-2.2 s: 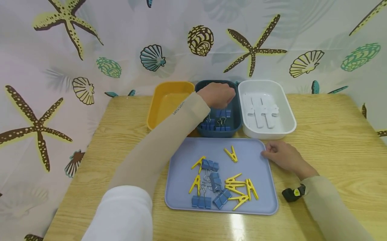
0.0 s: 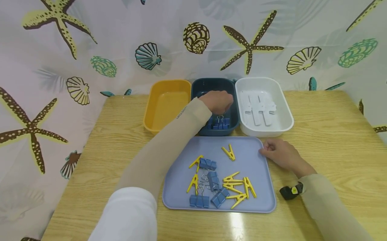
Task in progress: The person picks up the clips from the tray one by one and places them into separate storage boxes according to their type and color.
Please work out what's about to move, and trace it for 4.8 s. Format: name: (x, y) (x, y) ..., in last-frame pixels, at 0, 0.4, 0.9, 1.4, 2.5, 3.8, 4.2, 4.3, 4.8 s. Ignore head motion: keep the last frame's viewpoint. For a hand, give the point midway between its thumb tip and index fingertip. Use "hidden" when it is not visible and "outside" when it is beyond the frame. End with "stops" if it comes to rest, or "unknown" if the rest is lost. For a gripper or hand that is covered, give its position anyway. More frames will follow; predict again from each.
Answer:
left hand: (225, 112) (225, 111) (224, 111) (221, 109) (212, 110) (210, 112) stops

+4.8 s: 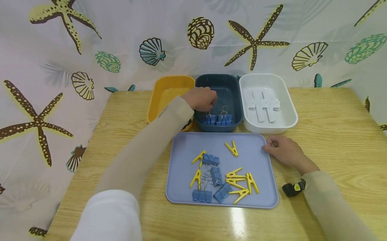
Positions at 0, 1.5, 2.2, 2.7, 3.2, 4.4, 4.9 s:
left hand: (212, 107) (212, 112) (213, 118) (213, 123) (212, 125) (213, 132) (214, 140)

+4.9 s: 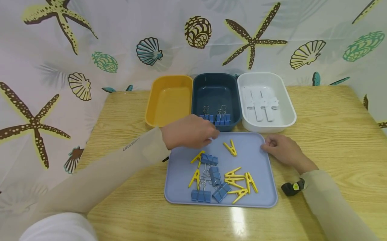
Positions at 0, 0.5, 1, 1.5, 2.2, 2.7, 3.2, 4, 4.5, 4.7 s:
blue binder clip: (221, 192) (221, 192) (221, 192) (221, 192) (220, 192) (217, 185) (217, 169) (215, 170) stops
blue binder clip: (209, 159) (209, 159) (209, 159) (209, 159) (210, 159) (211, 153) (211, 141) stops
blue binder clip: (201, 196) (201, 196) (201, 196) (201, 196) (201, 196) (200, 186) (201, 171) (198, 168) stops
yellow clothespin: (195, 178) (195, 178) (195, 178) hidden hidden hidden (190, 169) (187, 165) stops
left hand: (212, 140) (210, 150) (209, 163) (207, 178) (212, 181) (212, 173) (211, 158) (216, 158) stops

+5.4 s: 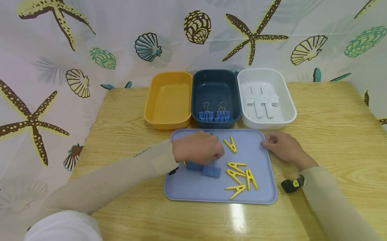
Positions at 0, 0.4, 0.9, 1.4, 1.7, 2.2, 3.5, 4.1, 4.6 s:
blue binder clip: (211, 171) (212, 171) (213, 170) (214, 167) (214, 164) (212, 158) (210, 147) (208, 143) (208, 140)
left hand: (214, 157) (215, 156) (217, 155) (217, 153) (217, 150) (215, 146) (214, 137) (211, 132) (211, 129)

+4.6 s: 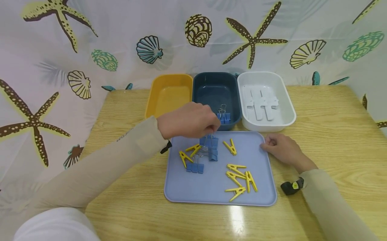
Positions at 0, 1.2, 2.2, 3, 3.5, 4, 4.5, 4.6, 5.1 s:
blue binder clip: (209, 142) (207, 130) (206, 121) (206, 116) (206, 113) (206, 110) (207, 108) (207, 107) (206, 104)
left hand: (212, 131) (210, 119) (208, 110) (208, 105) (208, 102) (209, 100) (208, 97) stops

